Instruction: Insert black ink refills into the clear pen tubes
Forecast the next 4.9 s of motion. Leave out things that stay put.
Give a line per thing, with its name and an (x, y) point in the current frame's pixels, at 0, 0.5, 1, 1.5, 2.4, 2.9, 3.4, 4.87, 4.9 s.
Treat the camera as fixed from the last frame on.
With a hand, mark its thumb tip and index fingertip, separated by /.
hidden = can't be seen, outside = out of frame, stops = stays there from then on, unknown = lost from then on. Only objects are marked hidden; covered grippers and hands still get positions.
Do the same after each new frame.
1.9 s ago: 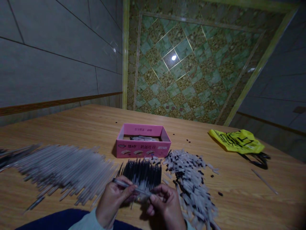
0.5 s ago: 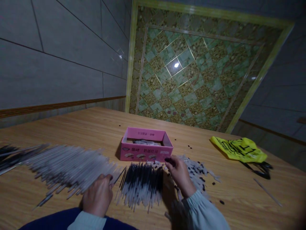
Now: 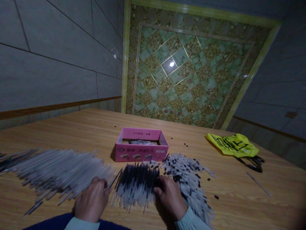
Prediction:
clear pen tube: hidden (113, 178) (119, 181) (126, 182) (133, 178) (132, 181) (134, 184) stops
left hand: (107, 185)/(105, 188) (115, 178)/(115, 176) (126, 180)/(127, 176) (127, 184)/(129, 179) (131, 180)/(138, 176) (131, 182)/(138, 178) (133, 186)/(139, 181) stops
right hand: (159, 189)/(157, 184) (156, 197)/(150, 198) (151, 202)/(148, 204) (150, 206)/(149, 206) (179, 171)/(179, 170) (173, 173)/(173, 172) (165, 177)/(161, 176) (177, 185)/(176, 185) (177, 185)/(175, 186)

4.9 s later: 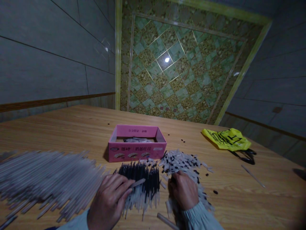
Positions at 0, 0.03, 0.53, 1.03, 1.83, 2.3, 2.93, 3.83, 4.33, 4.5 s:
clear pen tube: (131, 187) (131, 187) (132, 188) (132, 192) (133, 193) (132, 194) stops
small black pen tip: hidden hidden hidden (155, 185) (150, 187) stops
left hand: (129, 188)/(135, 183) (129, 188)/(135, 183) (129, 190)/(136, 185) (131, 193)/(139, 187) (131, 194)/(140, 189) (130, 193)/(139, 190) (131, 193)/(139, 191) stops
right hand: (177, 183)/(175, 184) (176, 183)/(174, 184) (164, 179)/(163, 178) (156, 182)/(155, 181) (151, 190)/(150, 189) (152, 191)/(150, 190) (151, 190)/(149, 192) (152, 188)/(153, 199) (150, 190)/(151, 195) (151, 189)/(153, 202)

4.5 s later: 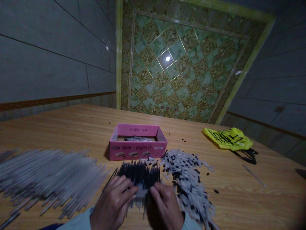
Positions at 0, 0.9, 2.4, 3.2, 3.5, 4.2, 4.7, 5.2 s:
clear pen tube: (133, 194) (128, 182) (126, 177) stops
left hand: (131, 193)/(140, 192) (130, 183)/(130, 179) (127, 176)/(123, 174) (128, 176)/(123, 174) stops
right hand: (152, 188)/(153, 200) (176, 174)/(174, 176) (175, 181)/(173, 180) (147, 190)/(150, 184) (145, 193)/(149, 181) (147, 188)/(150, 185) (146, 190)/(149, 188) (151, 187)/(151, 187)

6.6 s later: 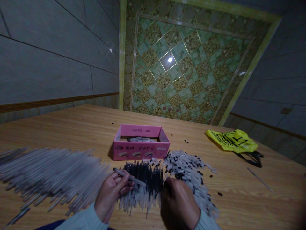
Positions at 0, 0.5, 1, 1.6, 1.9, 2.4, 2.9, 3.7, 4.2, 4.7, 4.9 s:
clear pen tube: (130, 178) (129, 177) (131, 178) (134, 185) (134, 186) (133, 184) (149, 135) hidden hidden hidden hidden
translucent pen cap: hidden (152, 183) (152, 185) (150, 188) (150, 190) (148, 189) hidden hidden hidden hidden hidden
clear pen tube: hidden hidden hidden hidden hidden hidden hidden hidden hidden (117, 173) (127, 177)
left hand: (132, 175)/(127, 175) (132, 174)/(126, 174) (133, 175)/(126, 175) (136, 182)/(130, 184) (137, 185)/(130, 186) (136, 184)/(132, 184) (110, 178)/(105, 180) (103, 183)/(105, 182) (104, 183)/(104, 182) (120, 168)/(120, 163) (128, 175)/(127, 170)
right hand: (167, 190)/(165, 190) (153, 183)/(156, 184) (154, 185)/(156, 182) (149, 188)/(150, 189) (148, 188)/(151, 190) (149, 189)/(150, 191) (158, 136)/(157, 134) (159, 181)/(154, 180) (154, 202)/(153, 204) (162, 183)/(163, 173) (168, 178)/(167, 176)

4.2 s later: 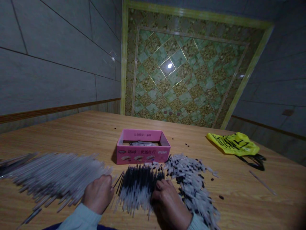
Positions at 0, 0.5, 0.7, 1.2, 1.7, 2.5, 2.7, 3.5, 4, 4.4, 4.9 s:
clear pen tube: hidden (121, 175) (130, 179) (129, 177) (131, 178) (131, 178) (131, 178) (124, 173) (125, 174) (131, 179) (134, 183)
left hand: (108, 186)/(108, 185) (124, 170)/(123, 166) (131, 177)/(130, 173) (128, 177)/(129, 175) (131, 178)/(131, 176) (130, 178)/(130, 176) (130, 178)/(131, 176) (123, 176)/(125, 171) (125, 178)/(126, 173) (134, 179)/(132, 178) (138, 180)/(134, 180)
right hand: (156, 204)/(154, 206) (163, 184)/(164, 175) (168, 179)/(168, 178) (176, 186)/(174, 185) (170, 185)/(169, 185) (171, 184)/(171, 182) (171, 187)/(170, 185) (178, 182)/(174, 182) (167, 186)/(164, 186) (154, 190)/(155, 186) (151, 193)/(153, 190)

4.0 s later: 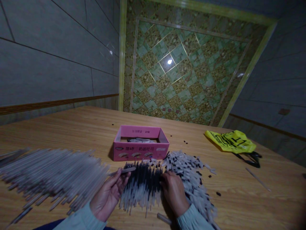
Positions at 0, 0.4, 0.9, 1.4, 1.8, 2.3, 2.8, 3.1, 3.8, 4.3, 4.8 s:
clear pen tube: (122, 172) (128, 177) (131, 180) stops
left hand: (122, 175)/(123, 171) (131, 176)/(130, 175) (135, 178)/(131, 178) (136, 180)/(132, 180) stops
right hand: (165, 183)/(162, 183) (152, 188)/(153, 184) (148, 191)/(150, 187) (150, 190)/(150, 189) (152, 188)/(149, 191) (151, 185)/(150, 192) (152, 182)/(151, 195) (149, 187)/(149, 185) (151, 188)/(150, 187) (150, 187)/(149, 187) (150, 187)/(150, 196)

